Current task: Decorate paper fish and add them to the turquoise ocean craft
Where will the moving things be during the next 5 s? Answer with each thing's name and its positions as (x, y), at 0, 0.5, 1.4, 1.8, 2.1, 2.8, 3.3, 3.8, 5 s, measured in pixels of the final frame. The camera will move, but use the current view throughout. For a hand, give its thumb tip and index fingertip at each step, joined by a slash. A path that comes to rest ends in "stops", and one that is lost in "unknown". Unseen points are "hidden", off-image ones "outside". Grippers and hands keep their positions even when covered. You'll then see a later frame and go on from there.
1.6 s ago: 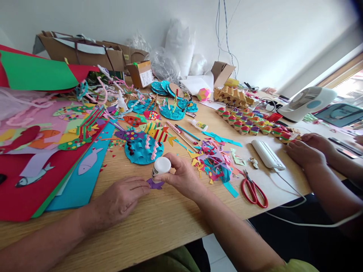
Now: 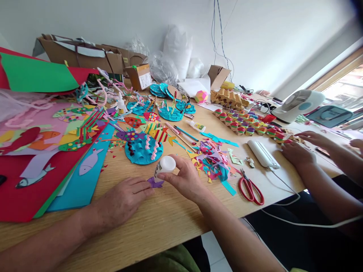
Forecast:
right hand: (155, 173)/(161, 172) (158, 172)/(163, 170) (156, 176)/(159, 172) (153, 174)/(156, 169) (153, 176)/(156, 170) (155, 181)/(159, 176) (158, 179)/(162, 174) (157, 173)/(159, 168) (155, 171)/(160, 170)

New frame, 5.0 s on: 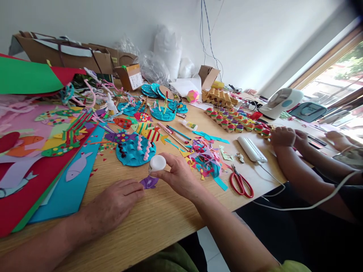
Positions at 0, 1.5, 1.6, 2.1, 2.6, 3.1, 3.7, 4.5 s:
right hand: (146, 172)/(152, 170) (151, 172)/(155, 168) (151, 173)/(155, 169) (152, 178)/(158, 172) (146, 181)/(152, 176) (154, 175)/(159, 171) (152, 176)/(158, 175) (152, 175)/(157, 172)

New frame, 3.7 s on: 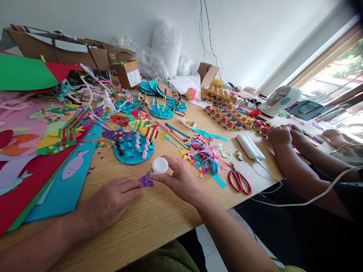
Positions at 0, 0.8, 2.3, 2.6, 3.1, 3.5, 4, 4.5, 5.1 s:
white squeeze glue bottle: (158, 168) (160, 164) (158, 161) (160, 161) (159, 161) (155, 163) (152, 168) (150, 165) (149, 169)
right hand: (150, 174)/(156, 173) (150, 173)/(155, 169) (150, 169)/(155, 164) (151, 169)/(155, 165) (151, 169)/(155, 166) (148, 171)/(152, 166) (144, 176)/(148, 171) (142, 173)/(145, 168) (142, 179)/(146, 174)

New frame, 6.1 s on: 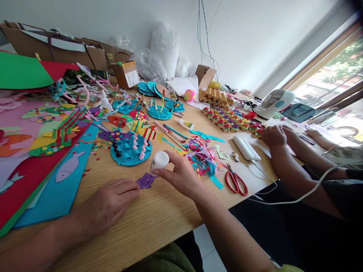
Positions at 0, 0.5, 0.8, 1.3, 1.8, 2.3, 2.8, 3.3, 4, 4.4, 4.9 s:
white squeeze glue bottle: (159, 162) (159, 165) (159, 164) (157, 165) (160, 164) (158, 162) (148, 167) (145, 168) (153, 164) (152, 165) (147, 168)
right hand: (149, 172)/(154, 167) (150, 174)/(155, 169) (151, 173)/(155, 168) (149, 174)/(154, 170) (150, 174)/(155, 168) (149, 172)/(153, 166) (140, 175)/(146, 170) (139, 177)/(144, 172) (144, 174)/(148, 169) (143, 175)/(147, 170) (140, 175)/(145, 171)

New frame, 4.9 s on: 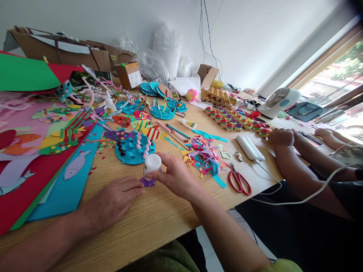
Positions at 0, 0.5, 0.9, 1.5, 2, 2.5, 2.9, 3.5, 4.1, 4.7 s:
white squeeze glue bottle: (151, 166) (152, 168) (152, 168) (157, 162) (159, 160) (161, 163) (156, 164) (155, 164) (150, 168) (157, 164)
right hand: (144, 173)/(150, 170) (144, 174)/(148, 172) (145, 176)/(149, 171) (147, 173)/(151, 169) (151, 170)/(155, 166) (153, 173)/(157, 168) (148, 175)/(151, 170) (148, 173)/(152, 168) (144, 178)/(148, 173) (149, 174)/(153, 169)

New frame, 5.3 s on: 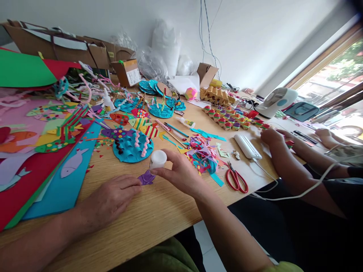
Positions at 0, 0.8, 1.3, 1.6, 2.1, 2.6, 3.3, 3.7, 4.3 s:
white squeeze glue bottle: (157, 160) (176, 157) (189, 162) (190, 165) (195, 174) (183, 145) (172, 136) stops
left hand: (133, 191)/(144, 192) (128, 193)/(144, 193) (126, 193)/(147, 189) (148, 199)/(160, 188) (200, 170)/(198, 168) (194, 212)/(192, 207) (83, 158)/(88, 154) (87, 132)/(91, 135) (93, 139)/(95, 137)
right hand: (149, 171)/(152, 166) (174, 159)/(174, 152) (189, 162)/(191, 156) (194, 164)/(196, 161) (195, 178)/(194, 172) (183, 151)/(186, 148) (170, 141)/(174, 138) (178, 138)/(178, 136) (175, 172)/(172, 176)

